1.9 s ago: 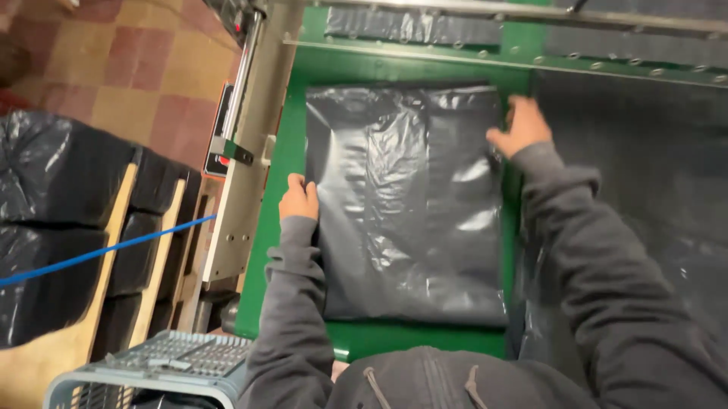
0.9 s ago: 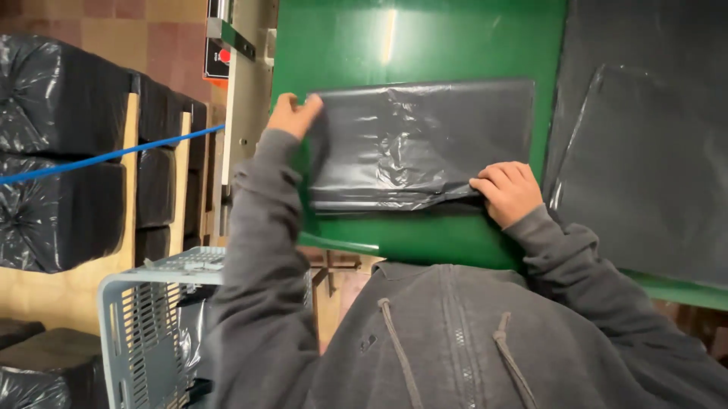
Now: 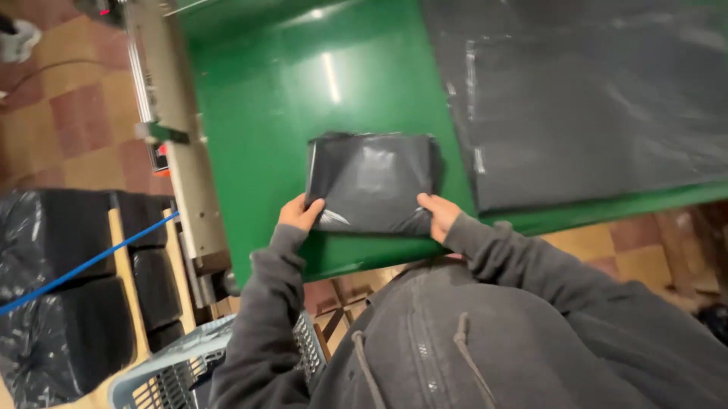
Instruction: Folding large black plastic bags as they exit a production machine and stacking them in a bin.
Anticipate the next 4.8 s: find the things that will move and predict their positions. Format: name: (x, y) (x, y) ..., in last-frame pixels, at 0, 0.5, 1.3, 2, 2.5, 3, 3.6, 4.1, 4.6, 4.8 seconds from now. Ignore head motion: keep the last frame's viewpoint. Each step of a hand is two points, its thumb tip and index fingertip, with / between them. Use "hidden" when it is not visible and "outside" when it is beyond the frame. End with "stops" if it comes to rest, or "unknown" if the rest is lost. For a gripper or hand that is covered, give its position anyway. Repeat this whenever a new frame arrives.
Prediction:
black plastic bag: (372, 184) (331, 219) (331, 219) (331, 219) (331, 219) (331, 219) (331, 219) (331, 219) (331, 219) (403, 200)
black plastic bag: (591, 108) (539, 70) (536, 77) (506, 55) (517, 82) (551, 96) (611, 114) (625, 101) (447, 185) (395, 209)
left hand: (324, 205)/(318, 206) (436, 150)/(419, 127) (479, 170)/(467, 172) (444, 158)/(431, 155) (484, 61)/(487, 54) (409, 84)/(408, 95) (583, 109)/(573, 138) (571, 94)/(549, 98) (425, 228)/(388, 224) (346, 208)/(324, 209)
right hand: (427, 200)/(425, 205) (660, 38)/outside (654, 37)/(653, 23) outside outside (657, 116)/(633, 106) (625, 194)/(616, 190) (666, 137)/(640, 145) (497, 177)/(494, 168) (450, 222)/(451, 215)

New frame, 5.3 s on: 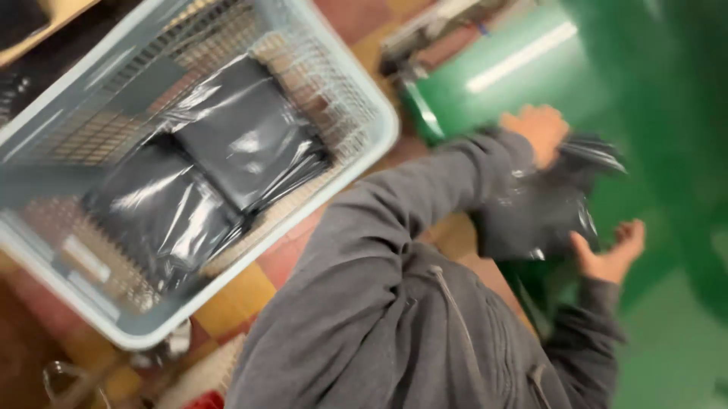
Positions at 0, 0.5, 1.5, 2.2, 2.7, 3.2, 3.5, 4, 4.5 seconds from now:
black plastic bag: (540, 210) (268, 77) hidden hidden hidden hidden hidden hidden hidden
black plastic bag: (546, 202) (264, 65) (260, 81) (207, 36) stops
black plastic bag: hidden hidden hidden outside outside outside (521, 129) (634, 92) (703, 40)
black plastic bag: hidden hidden hidden outside outside outside (619, 335) (701, 302) (695, 290)
right hand: (571, 235)/(625, 218) (298, 92)/(303, 77) (237, 151)/(227, 146) (484, 272)/(476, 264) (486, 335)/(490, 328) (495, 344)/(495, 332) (491, 346)/(485, 339) outside (603, 167)/(613, 172)

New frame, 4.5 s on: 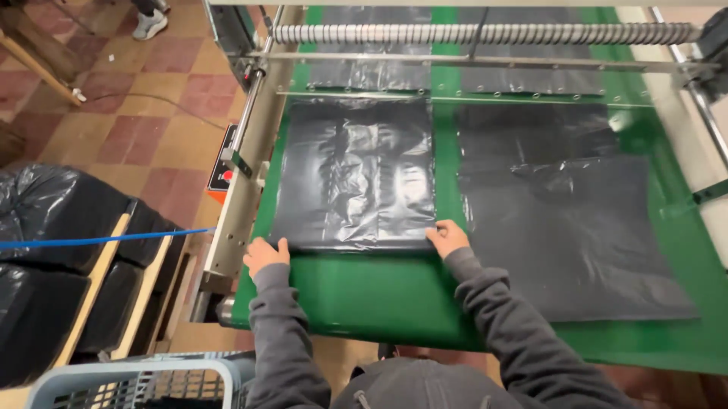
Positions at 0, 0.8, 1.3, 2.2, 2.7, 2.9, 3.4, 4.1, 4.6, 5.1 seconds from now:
black plastic bag: (358, 174) (362, 213) (373, 223) (366, 259) (376, 283) (374, 284) (360, 264) stops
black plastic bag: (563, 216) (563, 216) (563, 216) (563, 216) (563, 216) (563, 216) (528, 226) (522, 233) (515, 236) (541, 258)
left hand: (286, 240)/(261, 239) (292, 274)/(279, 271) (364, 225)/(368, 215) (301, 332)/(307, 300) (317, 254)/(338, 287) (319, 293)/(315, 289) (461, 310)/(444, 300) (464, 316)/(450, 300) (466, 246)/(453, 231) (449, 197)/(482, 209)
right hand: (425, 234)/(435, 227) (441, 215)/(459, 207) (418, 175)/(421, 164) (400, 309)/(392, 294) (400, 337)/(397, 339) (421, 311)/(415, 310) (641, 320)/(661, 320) (592, 216)/(589, 203) (561, 159)/(564, 130) (613, 214)/(606, 202)

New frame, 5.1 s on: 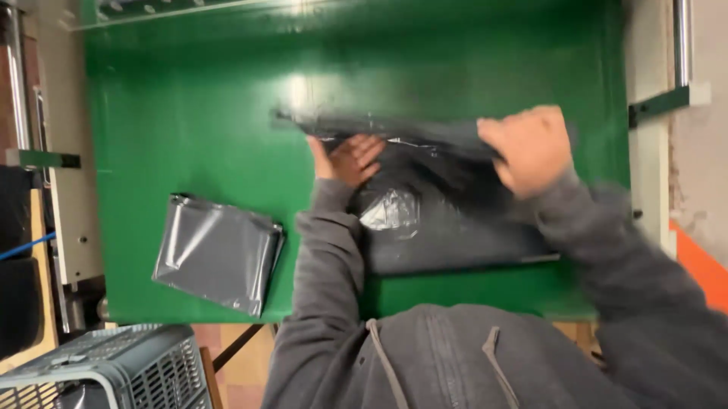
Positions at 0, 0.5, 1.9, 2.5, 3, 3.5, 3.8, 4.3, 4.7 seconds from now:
black plastic bag: (218, 252) (218, 252) (278, 260) (232, 326) outside hidden hidden hidden hidden
black plastic bag: (444, 182) (434, 202) (270, 248) (224, 316) outside outside outside outside outside
left hand: (312, 140)/(364, 140) (378, 279)/(362, 247) (190, 277)/(175, 277) (151, 369)/(119, 370) outside outside outside outside outside/(221, 405)
right hand: (487, 151)/(480, 133) (453, 273)/(446, 236) (335, 255)/(341, 234) (278, 291)/(266, 277) outside outside outside outside (390, 349)/(385, 345)

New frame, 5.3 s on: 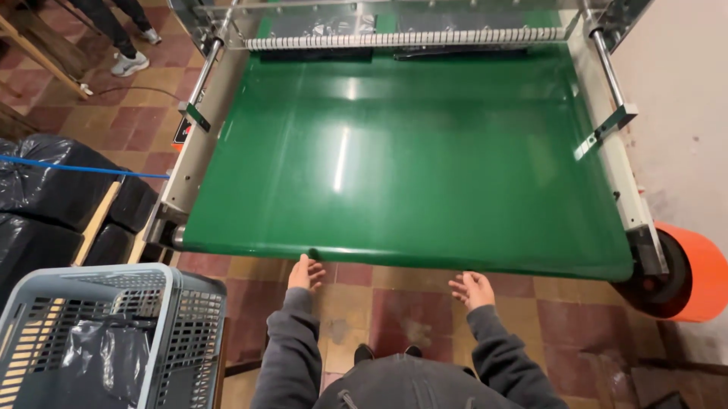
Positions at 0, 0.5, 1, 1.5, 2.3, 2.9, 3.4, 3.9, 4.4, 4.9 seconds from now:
black plastic bag: (321, 34) (321, 34) (321, 34) (299, 156) (329, 124) (353, 177) (355, 182) (346, 190) (348, 179) (357, 195)
black plastic bag: (461, 31) (461, 31) (461, 31) (501, 201) (508, 148) stops
left hand: (302, 252)/(312, 258) (289, 251)/(303, 256) (272, 251)/(292, 252) (261, 278)/(267, 272) (266, 158)/(250, 164) (285, 165)/(277, 170) (295, 161)/(285, 153) (259, 170)/(288, 172) (308, 228)/(307, 212) (308, 179)/(330, 197)
right hand: (467, 273)/(468, 272) (468, 272)/(471, 271) (474, 261)/(466, 260) (575, 303)/(577, 299) (381, 170)/(389, 175) (405, 147)/(413, 146) (387, 124)/(393, 113) (399, 190)/(390, 184) (357, 227)/(346, 193) (376, 225)/(371, 224)

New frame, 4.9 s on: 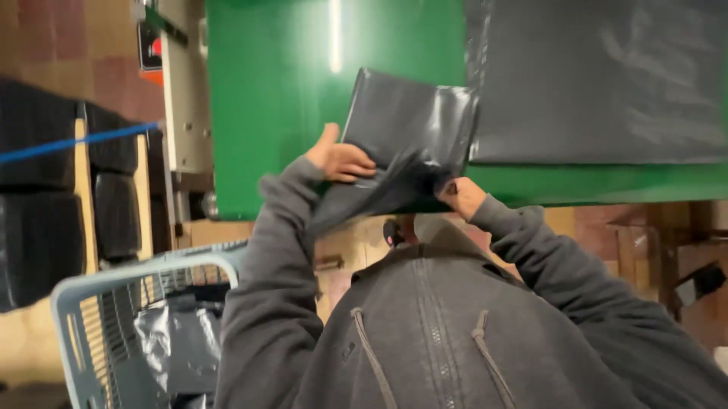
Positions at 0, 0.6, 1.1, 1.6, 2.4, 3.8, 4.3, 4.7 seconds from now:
black plastic bag: (398, 142) (360, 145) (382, 143) (382, 143) (382, 143) (382, 143) (382, 143) (453, 147)
black plastic bag: (603, 82) (574, 59) (586, 59) (577, 3) (575, 40) (647, 124) (677, 103) (449, 120)
left hand: (335, 141)/(367, 159) (429, 143)/(414, 126) (501, 110)/(483, 103) (609, 22)/outside outside/(469, 4) (632, 81)/(583, 90) (635, 144)/(627, 128) (404, 118)/(372, 109)
right hand: (432, 189)/(425, 186) (669, 137)/(710, 136) (701, 51)/(699, 50) outside (708, 24)/(691, 4) (657, 172)/(650, 172) (664, 118)/(665, 96) (494, 135)/(499, 122)

